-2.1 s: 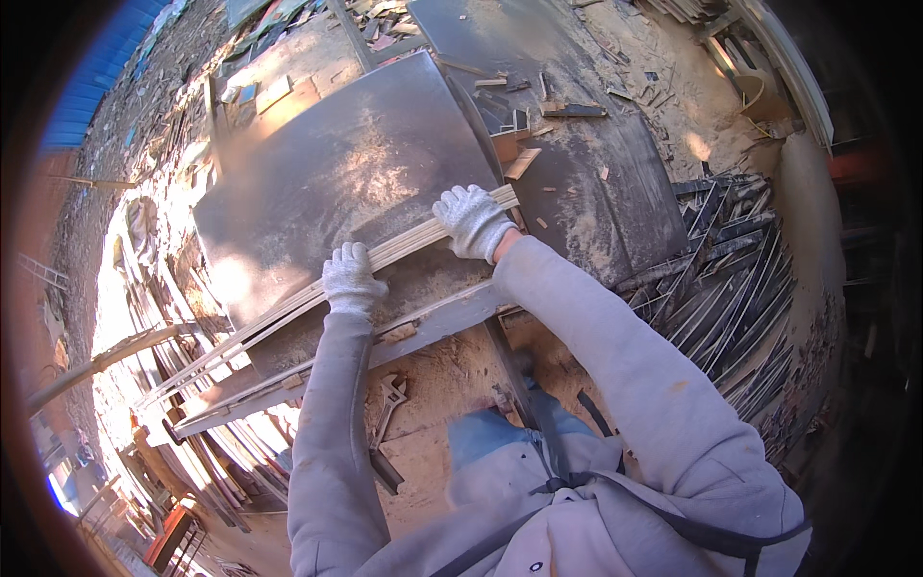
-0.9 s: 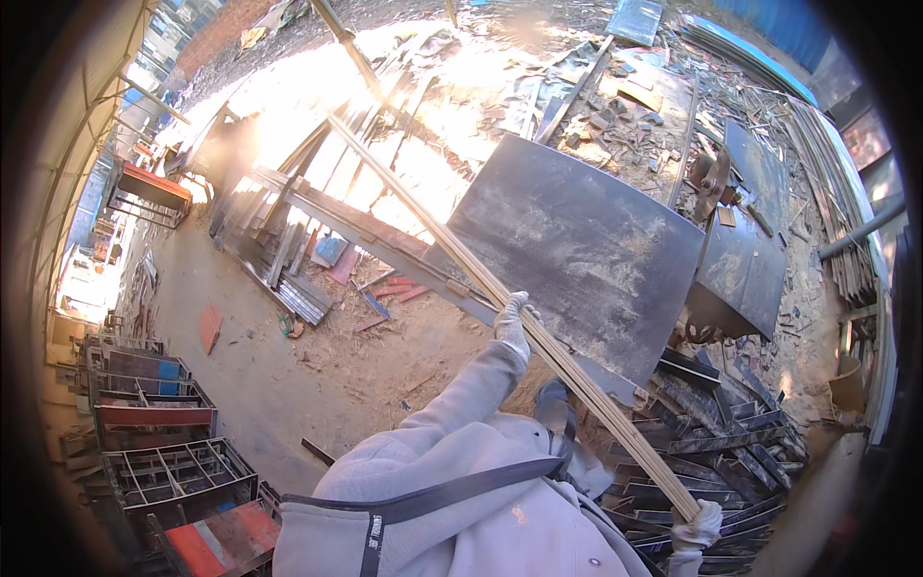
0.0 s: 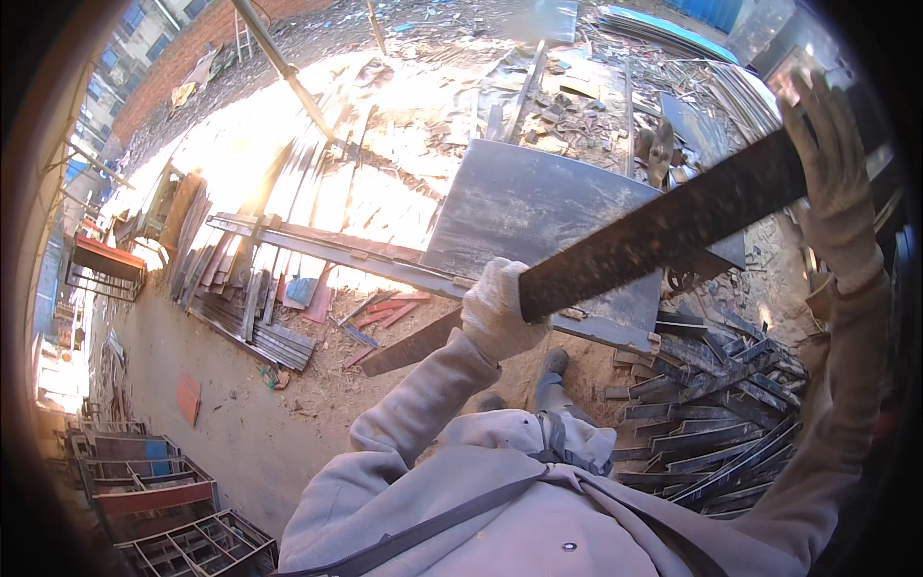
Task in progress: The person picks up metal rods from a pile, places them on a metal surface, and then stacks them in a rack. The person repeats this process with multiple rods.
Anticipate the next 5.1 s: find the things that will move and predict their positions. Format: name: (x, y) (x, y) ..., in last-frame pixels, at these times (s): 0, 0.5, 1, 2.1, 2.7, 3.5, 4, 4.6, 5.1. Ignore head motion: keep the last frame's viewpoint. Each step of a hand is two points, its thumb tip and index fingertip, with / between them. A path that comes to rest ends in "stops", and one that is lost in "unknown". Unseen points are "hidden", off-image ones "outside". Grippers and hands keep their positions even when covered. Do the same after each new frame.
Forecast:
bundle of long black-faced plywood strips: (591, 270) (553, 284) (508, 278) (526, 288) (507, 287) (572, 294) (570, 294) (585, 283) (583, 276)
dark sliding saw table with fence: (548, 224) (548, 224) (548, 224) (548, 224) (548, 224) (548, 224) (562, 214) (574, 210) (577, 208)
left hand: (538, 304)/(522, 269) (533, 293)/(544, 267) (477, 282)/(490, 261) (493, 274)/(496, 263) (491, 284)/(492, 273) (571, 302)/(568, 271) (567, 295)/(565, 270) (570, 283)/(565, 261) (570, 276)/(565, 255)
right hand: (791, 186)/(774, 112) (721, 323)/(725, 300) (682, 328)/(682, 302) (625, 320)/(622, 304) (613, 320)/(610, 307) (582, 300)/(587, 296) (691, 343)/(690, 324) (698, 323)/(696, 308) (702, 314)/(700, 299)

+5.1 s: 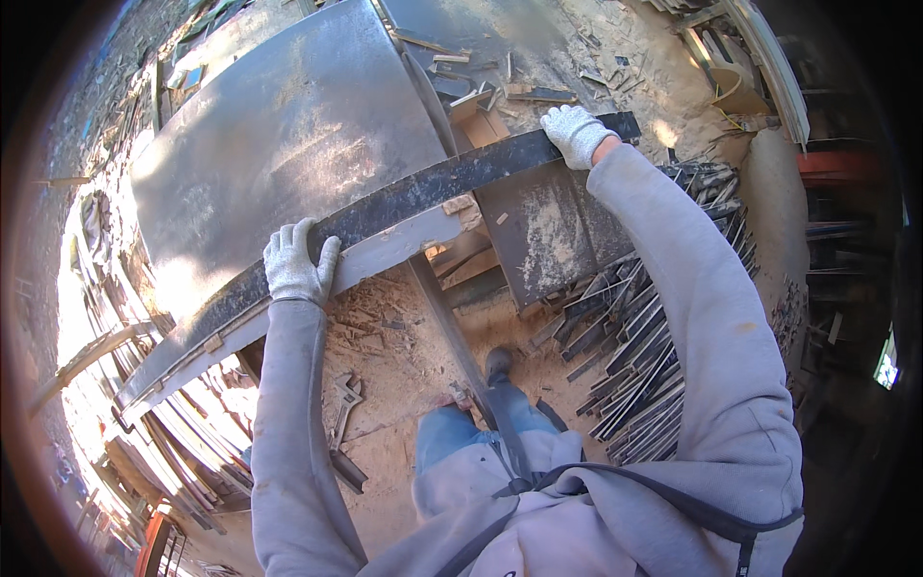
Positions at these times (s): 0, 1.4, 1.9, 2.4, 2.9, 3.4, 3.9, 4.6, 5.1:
bundle of long black-faced plywood strips: (353, 224) (365, 360) (425, 432) (446, 484) (572, 525) outside outside outside outside
dark sliding saw table with fence: (288, 151) (339, 282) (407, 393) (460, 469) (460, 469) hidden hidden hidden hidden
left hand: (333, 241)/(310, 221) (380, 355)/(355, 335) (445, 428)/(415, 407) (382, 491)/(365, 472) (553, 525)/(541, 506) outside outside (629, 569)/(641, 560) outside/(666, 572)
right hand: (569, 145)/(552, 128) (608, 337)/(631, 297) (520, 358)/(523, 356) (590, 431)/(581, 422) (612, 539)/(599, 519) outside outside outside outside

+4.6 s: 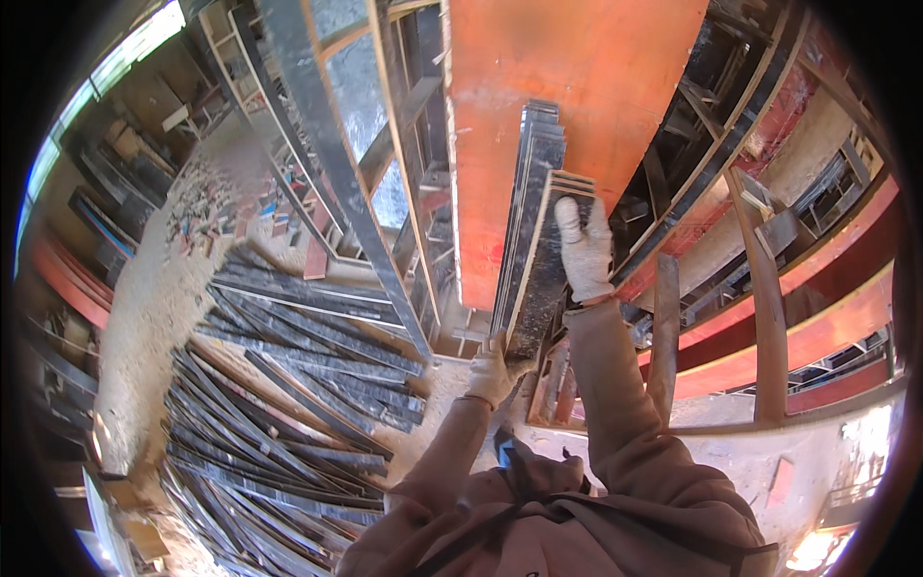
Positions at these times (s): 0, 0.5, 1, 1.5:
bundle of long black-faced plywood strips: (545, 274) (526, 251) (532, 239) (511, 345)
stack of black-faced plywood strips: (525, 202) (525, 202) (533, 153) (499, 236)
left hand: (533, 365)/(505, 332) (538, 247)/(494, 200) (541, 251)/(517, 197) (501, 410)/(498, 342)
right hand: (563, 200)/(566, 187) (570, 206)/(571, 198) (564, 193)/(531, 190) (546, 326)/(504, 324)

